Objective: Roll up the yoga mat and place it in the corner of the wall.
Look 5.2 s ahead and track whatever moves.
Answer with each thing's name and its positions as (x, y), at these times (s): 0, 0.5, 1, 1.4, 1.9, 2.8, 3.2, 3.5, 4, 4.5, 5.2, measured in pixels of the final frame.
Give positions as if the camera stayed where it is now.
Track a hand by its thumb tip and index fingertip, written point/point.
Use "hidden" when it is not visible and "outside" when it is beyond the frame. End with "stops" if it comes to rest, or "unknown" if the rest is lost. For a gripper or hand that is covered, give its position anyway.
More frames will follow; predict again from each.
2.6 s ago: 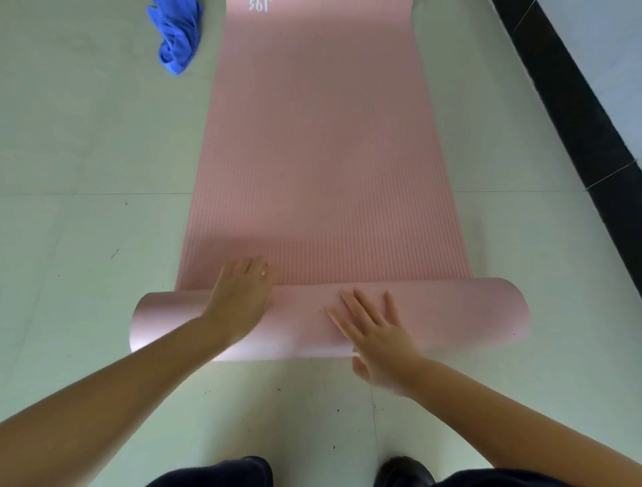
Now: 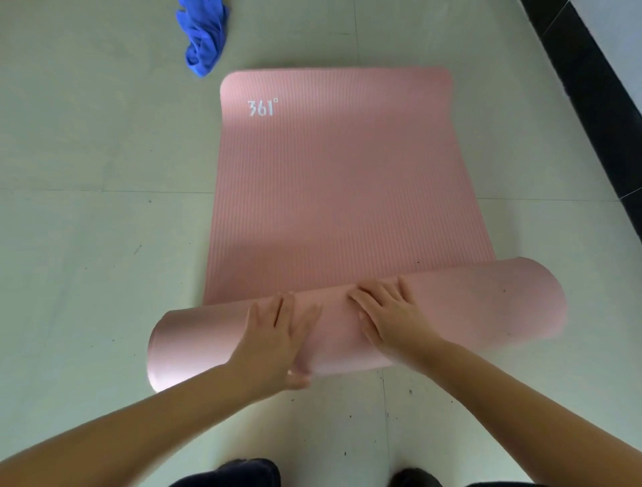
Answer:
pink yoga mat: (346, 241) (345, 260) (348, 259) (346, 239) (369, 308) (353, 240) (352, 197) (343, 170) hidden hidden hidden
right hand: (359, 315)/(352, 295) (354, 368)/(331, 300) (351, 304)/(347, 275) (352, 337)/(334, 262) (366, 377)/(338, 310) (358, 272)/(339, 205) (364, 204)/(352, 171) (346, 204)/(351, 160) unknown

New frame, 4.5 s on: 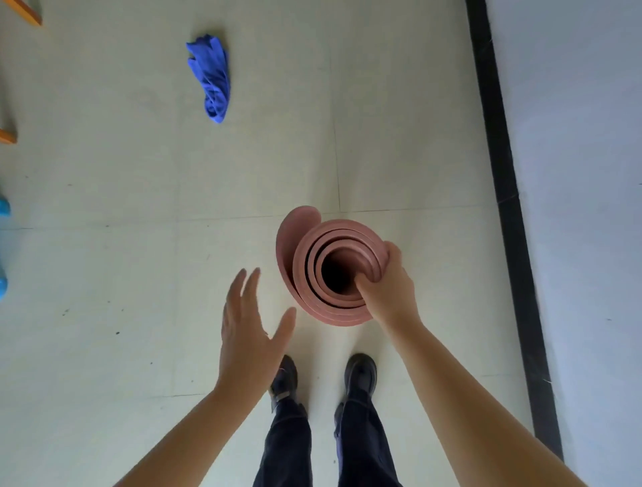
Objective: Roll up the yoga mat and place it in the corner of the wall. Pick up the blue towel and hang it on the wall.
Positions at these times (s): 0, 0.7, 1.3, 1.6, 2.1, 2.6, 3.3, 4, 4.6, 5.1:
pink yoga mat: (334, 269) (348, 310) (451, 475) outside outside outside outside outside outside outside
left hand: (294, 298)/(264, 262) (328, 347)/(326, 302) outside outside unknown
right hand: (361, 276)/(381, 242) (385, 355)/(396, 321) outside outside unknown

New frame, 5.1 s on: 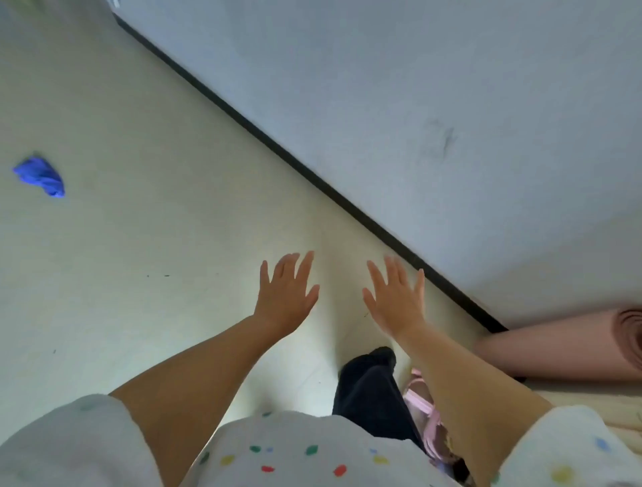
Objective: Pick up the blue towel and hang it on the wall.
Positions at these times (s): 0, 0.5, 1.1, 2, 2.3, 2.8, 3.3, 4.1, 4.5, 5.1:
blue towel: (41, 176) (41, 176) (41, 176) (41, 176) (41, 176) (41, 176) (32, 174) outside outside outside
left hand: (315, 282)/(307, 247) (24, 394)/outside outside outside outside outside (44, 186)/(53, 176) outside outside outside
right hand: (365, 286)/(370, 257) (90, 354)/(91, 319) outside outside outside outside (45, 187)/(59, 183) outside outside outside

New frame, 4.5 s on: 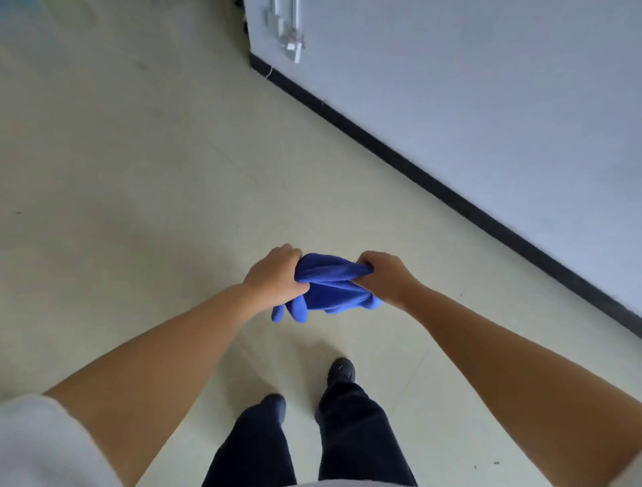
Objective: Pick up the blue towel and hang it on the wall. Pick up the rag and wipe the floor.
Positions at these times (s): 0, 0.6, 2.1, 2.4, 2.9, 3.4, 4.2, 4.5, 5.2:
blue towel: (327, 285) outside hidden hidden hidden hidden hidden hidden hidden
left hand: (297, 279)/(297, 274) outside unknown
right hand: (359, 277)/(360, 279) outside unknown

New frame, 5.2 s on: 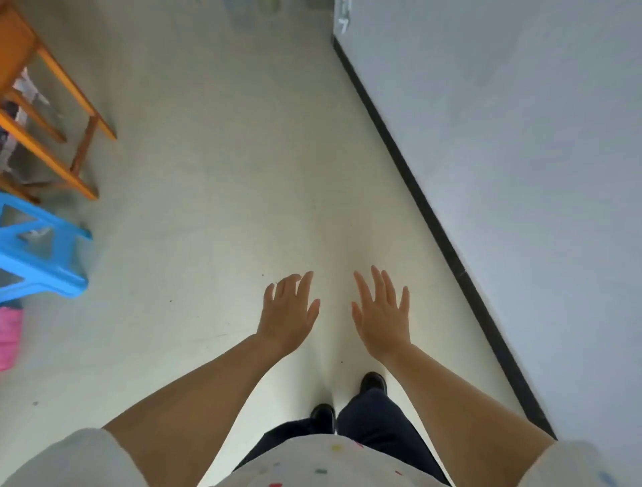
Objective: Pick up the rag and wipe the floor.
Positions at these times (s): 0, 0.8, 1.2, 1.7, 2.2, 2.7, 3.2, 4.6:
left hand: (317, 297)/(306, 274) (217, 165)/(203, 148) (183, 99)/(172, 86) (187, 35)/(181, 26) outside outside outside outside
right hand: (354, 299)/(359, 267) (261, 161)/(261, 147) (220, 96)/(222, 86) (215, 34)/(218, 27) outside outside outside outside

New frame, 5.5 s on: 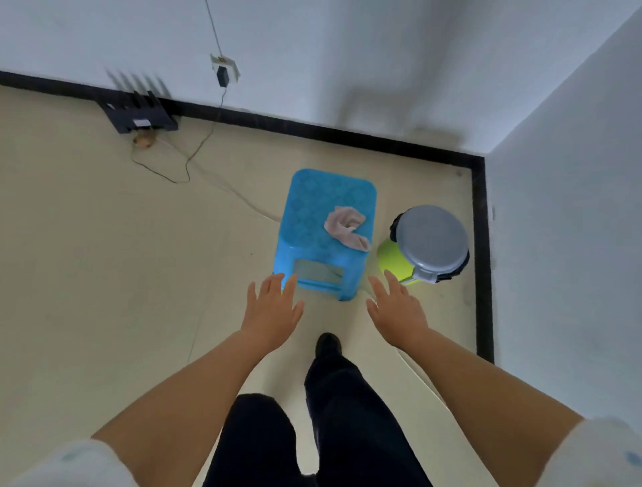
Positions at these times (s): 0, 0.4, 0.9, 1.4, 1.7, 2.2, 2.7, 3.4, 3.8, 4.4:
pale grey-pink rag: (346, 227) (343, 222) (339, 233) (279, 253) (206, 315) outside outside hidden hidden hidden
left hand: (299, 297)/(291, 269) (307, 256)/(299, 251) (299, 254)/(301, 237) (208, 315)/(202, 304) (151, 449)/(135, 439) outside outside unknown
right hand: (370, 297)/(372, 271) (343, 237)/(341, 218) (340, 229)/(340, 230) (275, 244)/(284, 245) (204, 315)/(210, 306) outside outside unknown

